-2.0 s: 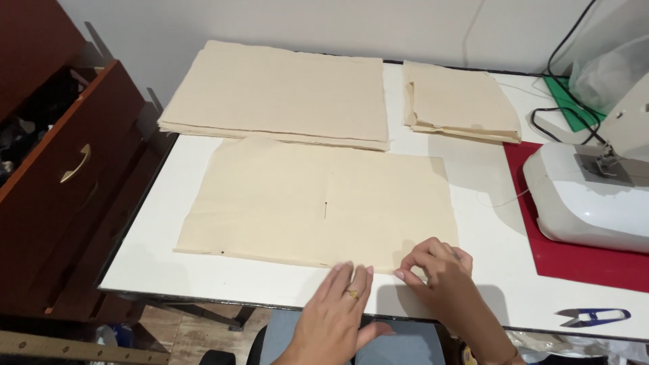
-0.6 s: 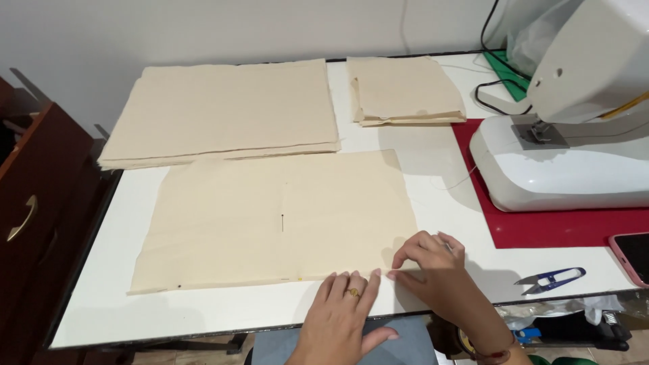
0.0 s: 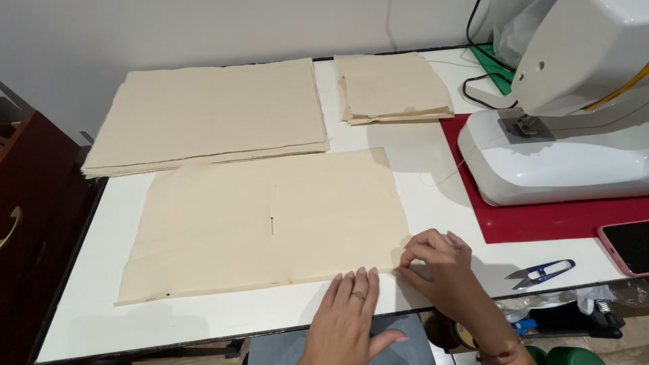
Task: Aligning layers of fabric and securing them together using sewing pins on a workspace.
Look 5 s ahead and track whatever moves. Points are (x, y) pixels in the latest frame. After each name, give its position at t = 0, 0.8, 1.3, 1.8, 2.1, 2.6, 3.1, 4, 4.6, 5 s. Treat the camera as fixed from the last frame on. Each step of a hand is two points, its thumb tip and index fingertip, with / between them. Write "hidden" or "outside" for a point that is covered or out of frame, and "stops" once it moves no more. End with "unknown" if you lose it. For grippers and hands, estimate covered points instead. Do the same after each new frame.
black-headed sewing pin: (272, 224) (272, 224) (272, 224) (272, 224) (282, 221) (301, 216) hidden hidden hidden (396, 269)
left hand: (409, 337)/(373, 271) (423, 325)/(398, 266) (426, 321)/(404, 265) (422, 321)/(407, 267) (406, 296)/(405, 274) (412, 299)/(399, 267) (423, 320)/(404, 267) (413, 320)/(392, 272) (410, 322)/(391, 291) (413, 322)/(382, 311)
right hand: (400, 273)/(405, 272) (415, 265)/(427, 270) (424, 258)/(432, 255) (331, 225)/(326, 220) (268, 226)/(264, 223) (297, 216)/(304, 217) (429, 274)/(420, 266) (431, 273)/(417, 273) (425, 276)/(406, 265) (414, 267)/(404, 268)

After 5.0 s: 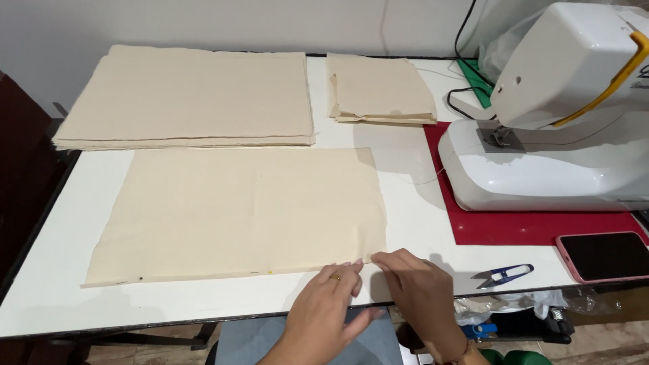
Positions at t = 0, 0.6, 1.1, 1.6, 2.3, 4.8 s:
beige fabric piece: (247, 211) (252, 212) (264, 214) (278, 215) (292, 229) (353, 74)
black-headed sewing pin: (369, 262) (383, 266) hidden hidden hidden hidden
left hand: (380, 311)/(352, 300) (372, 304)/(350, 301) (360, 309)/(352, 293) (149, 291)/(151, 263) (256, 336)/(252, 300) (212, 265)/(207, 249)
right hand: (386, 260)/(376, 261) (398, 282)/(389, 263) (408, 282)/(404, 255) (408, 248)/(412, 248) (268, 300)/(252, 287) (276, 92)/(262, 88)

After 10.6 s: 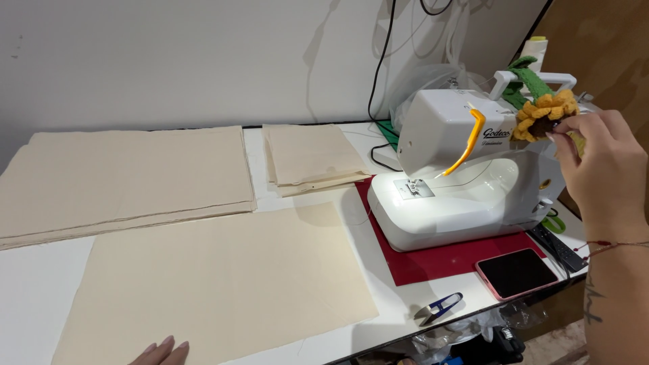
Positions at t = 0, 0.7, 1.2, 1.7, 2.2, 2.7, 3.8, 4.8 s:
beige fabric piece: (218, 286) (214, 292) (214, 293) (206, 305) (199, 318) (195, 314) (193, 312) (190, 313)
left hand: outside/(185, 343) outside/(184, 355) outside outside outside outside outside outside
right hand: (557, 132)/(565, 129) (434, 187)/(432, 183) (224, 285)/(222, 279) (233, 283)/(233, 276) outside outside outside outside

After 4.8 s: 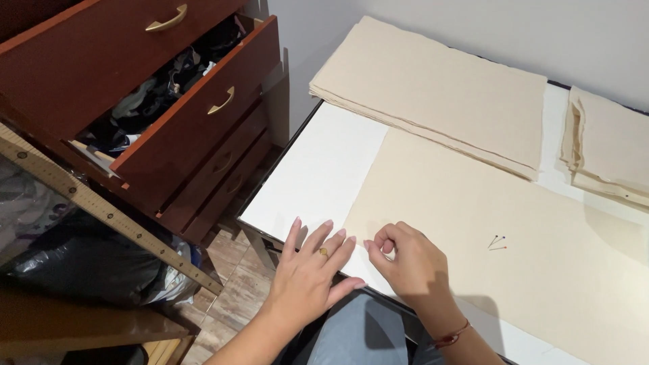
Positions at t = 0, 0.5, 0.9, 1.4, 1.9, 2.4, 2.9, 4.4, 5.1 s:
beige fabric piece: (497, 246) (501, 248) (503, 246) (507, 247) (509, 248) (510, 247) (508, 247) (511, 240) (510, 241)
left hand: (366, 281)/(351, 241) (382, 316)/(365, 243) (391, 320)/(383, 253) (404, 322)/(397, 261) (420, 331)/(411, 265) (425, 340)/(421, 269) (441, 346)/(438, 278) outside/(490, 302) outside/(497, 306)
right hand: (369, 243)/(379, 255) (395, 258)/(398, 266) (393, 259)/(401, 266) (406, 265)/(416, 274) (422, 272)/(432, 279) (447, 288)/(456, 292) (457, 293)/(468, 299) (497, 313)/(512, 318) (538, 330)/(536, 334)

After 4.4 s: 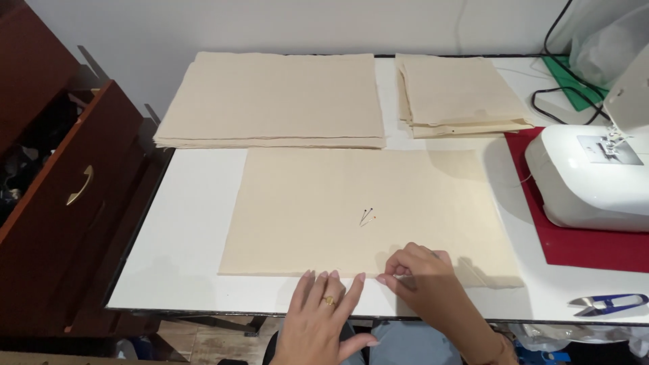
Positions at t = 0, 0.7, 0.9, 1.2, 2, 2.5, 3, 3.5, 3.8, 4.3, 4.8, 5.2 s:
left hand: (379, 343)/(361, 276) (406, 350)/(374, 275) (419, 364)/(386, 274) (420, 351)/(394, 276) (446, 343)/(419, 276) (458, 344)/(430, 277) (474, 347)/(445, 278) (475, 345)/(453, 276) (482, 348)/(463, 278) (491, 344)/(473, 277) (484, 338)/(477, 278) (505, 343)/(488, 281)
right hand: (381, 280)/(392, 278) (415, 279)/(414, 283) (408, 281)/(420, 282) (428, 281)/(433, 284) (440, 280)/(448, 282) (455, 280)/(465, 282) (475, 280)/(479, 282) (470, 280)/(481, 282) (494, 283)/(498, 283) (501, 280)/(506, 285) (503, 285)/(511, 284) (503, 285)/(519, 288)

